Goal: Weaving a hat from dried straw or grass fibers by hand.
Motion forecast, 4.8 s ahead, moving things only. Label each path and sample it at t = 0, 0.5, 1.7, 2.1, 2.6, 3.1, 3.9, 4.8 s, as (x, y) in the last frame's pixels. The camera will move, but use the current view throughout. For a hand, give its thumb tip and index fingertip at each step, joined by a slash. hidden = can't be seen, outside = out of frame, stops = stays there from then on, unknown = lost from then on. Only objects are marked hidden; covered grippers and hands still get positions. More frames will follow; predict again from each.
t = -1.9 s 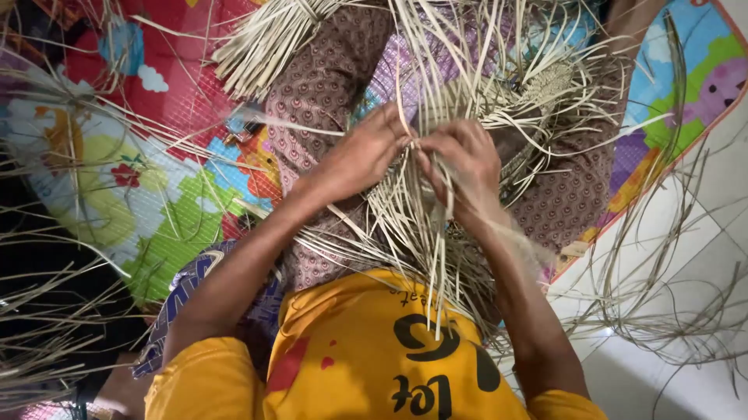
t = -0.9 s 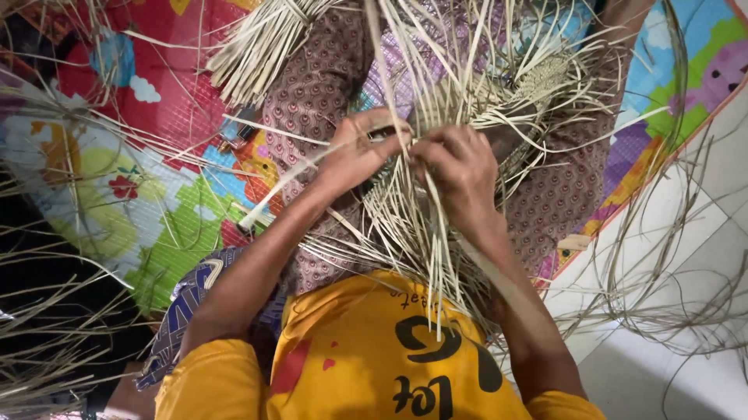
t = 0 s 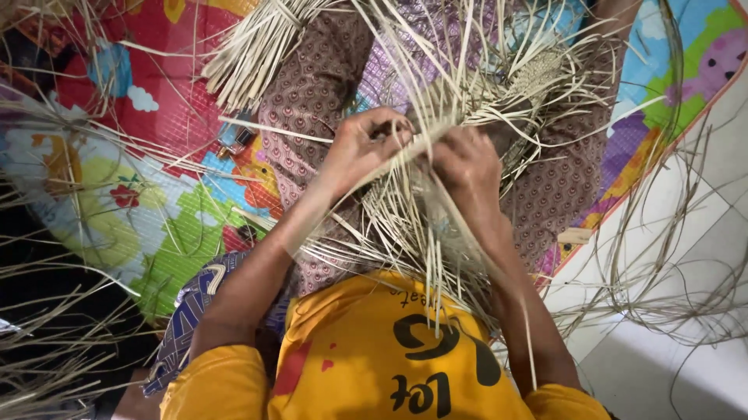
partly woven straw hat: (470, 138) (469, 135) (467, 146) (464, 146) (480, 154) (474, 150) (461, 148) (455, 146)
left hand: (409, 136)/(409, 124) (403, 135)/(403, 136) (430, 138)/(376, 140) (435, 124)/(399, 132) (420, 243)/(419, 213) (406, 193)/(391, 190) (355, 157)/(348, 152) (250, 154)/(244, 156)
right hand: (413, 158)/(424, 156) (428, 86)/(433, 69) (412, 180)/(437, 160) (412, 178)/(425, 186) (397, 259)/(420, 164) (433, 208)/(429, 195) (728, 173)/(728, 173) (444, 151)/(447, 149)

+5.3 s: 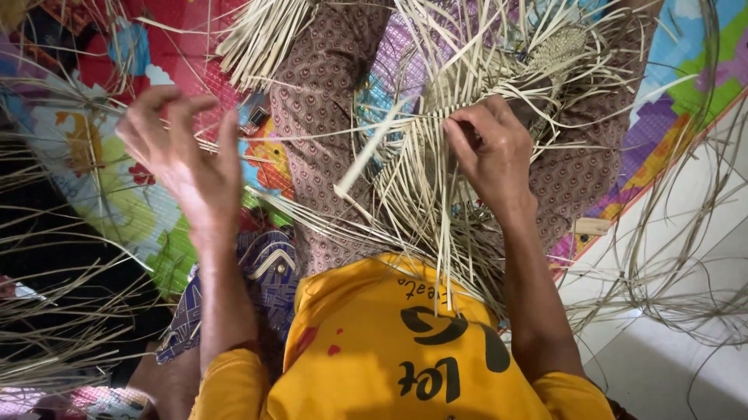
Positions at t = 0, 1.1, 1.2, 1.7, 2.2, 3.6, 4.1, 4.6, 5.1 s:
partly woven straw hat: (473, 128) (484, 130) stops
left hand: (230, 101)/(211, 103) (409, 117)/(409, 120) (415, 117)/(409, 128) (420, 122)/(412, 124) (418, 122)/(411, 125) (421, 123)/(423, 123) (413, 119)/(414, 115) (405, 117)/(383, 123) (416, 125)/(413, 125)
right hand: (450, 118)/(455, 116) (637, 69)/(651, 77) (720, 77)/(721, 77) (447, 168)/(445, 152) (453, 161)/(451, 147) (445, 120)/(436, 114) (435, 128)/(424, 118) (423, 111)/(439, 118) (431, 118)/(425, 121)

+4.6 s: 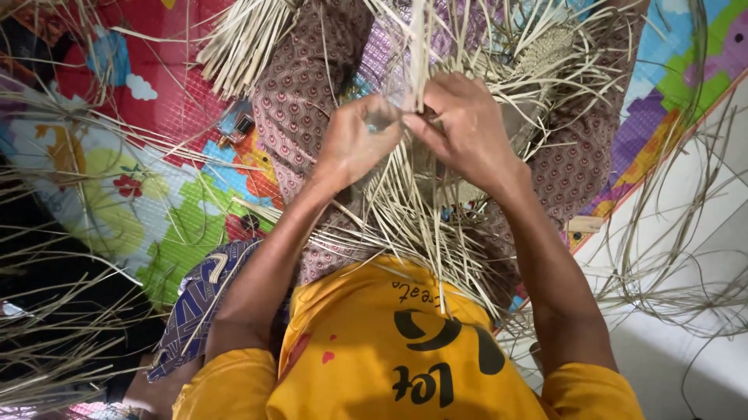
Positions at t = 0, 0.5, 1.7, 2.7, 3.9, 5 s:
left hand: (392, 117)/(369, 124) (402, 125)/(400, 125) (402, 123)/(403, 119) (403, 115)/(402, 121) (404, 121)/(408, 113) (420, 112)/(408, 113)
right hand: (408, 111)/(425, 117) (417, 117)/(411, 121) (414, 94)/(415, 93) (426, 97)/(420, 98) (456, 70)/(449, 72) (447, 220)/(431, 211)

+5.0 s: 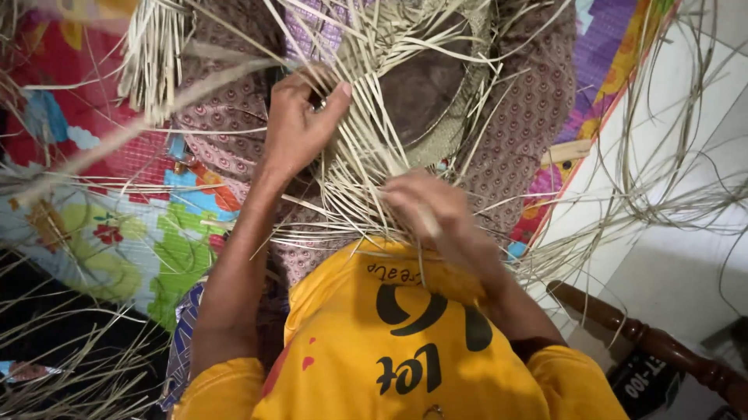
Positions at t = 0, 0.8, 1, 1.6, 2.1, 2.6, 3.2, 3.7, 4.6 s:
partly woven straw hat: (409, 99) (410, 98) (410, 96) (408, 98) (412, 93) (410, 90) (415, 86) stops
left hand: (345, 89)/(341, 92) (343, 91)/(333, 105) (345, 95)/(328, 111) (347, 93)/(326, 116) (362, 88)/(331, 48) (370, 89)/(366, 73) (370, 85)/(366, 83) (372, 87)/(334, 40) (373, 85)/(334, 59)
right hand: (404, 195)/(387, 189) (586, 181)/(589, 172) (618, 178)/(619, 177) (694, 234)/(683, 225) (497, 129)/(492, 113) (392, 81)/(386, 67) (390, 82)/(386, 72) (383, 79)/(382, 71) (388, 80)/(386, 79)

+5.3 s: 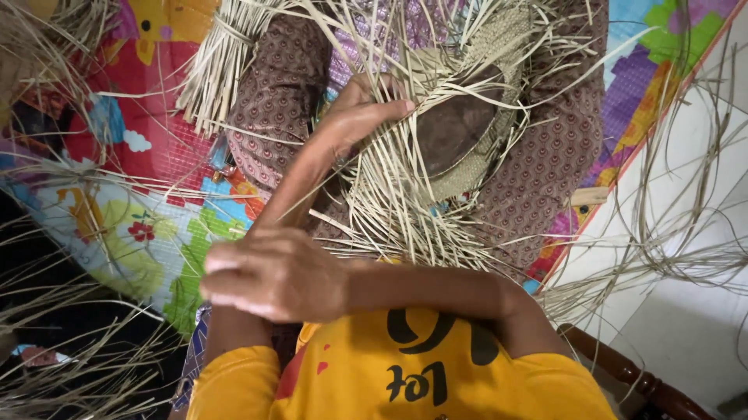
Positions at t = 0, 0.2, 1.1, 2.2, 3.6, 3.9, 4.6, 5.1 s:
partly woven straw hat: (450, 123) (447, 119) (457, 122) (436, 115) (453, 117) stops
left hand: (412, 110)/(370, 81) (407, 103)/(395, 85) (411, 107)/(402, 86) (379, 103)/(367, 80) (358, 134)/(355, 117) (362, 130)/(369, 121) (373, 123)/(379, 125) (371, 118)/(373, 96)
right hand: (210, 271)/(215, 283) (282, 228)/(269, 225) (592, 134)/(609, 118) (596, 160)/(580, 156) (439, 141)/(437, 134) (409, 126)/(409, 118) (393, 105)/(405, 110) (413, 146)/(413, 143)

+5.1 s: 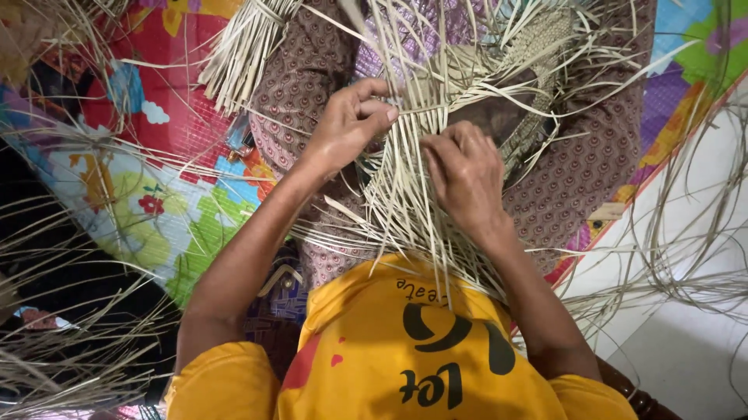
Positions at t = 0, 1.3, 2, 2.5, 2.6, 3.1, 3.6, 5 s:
left hand: (391, 113)/(396, 91) (397, 120)/(396, 96) (395, 112)/(395, 103) (402, 118)/(405, 97) (405, 117)/(402, 103) (407, 119)/(406, 115) (407, 117)/(408, 103) (409, 120)/(404, 110)
right hand: (430, 146)/(430, 143) (411, 129)/(401, 131) (406, 114)/(417, 115) (403, 95)/(413, 97) (389, 84)/(396, 84) (413, 111)/(418, 101) (420, 120)/(417, 119) (421, 91)/(429, 101)

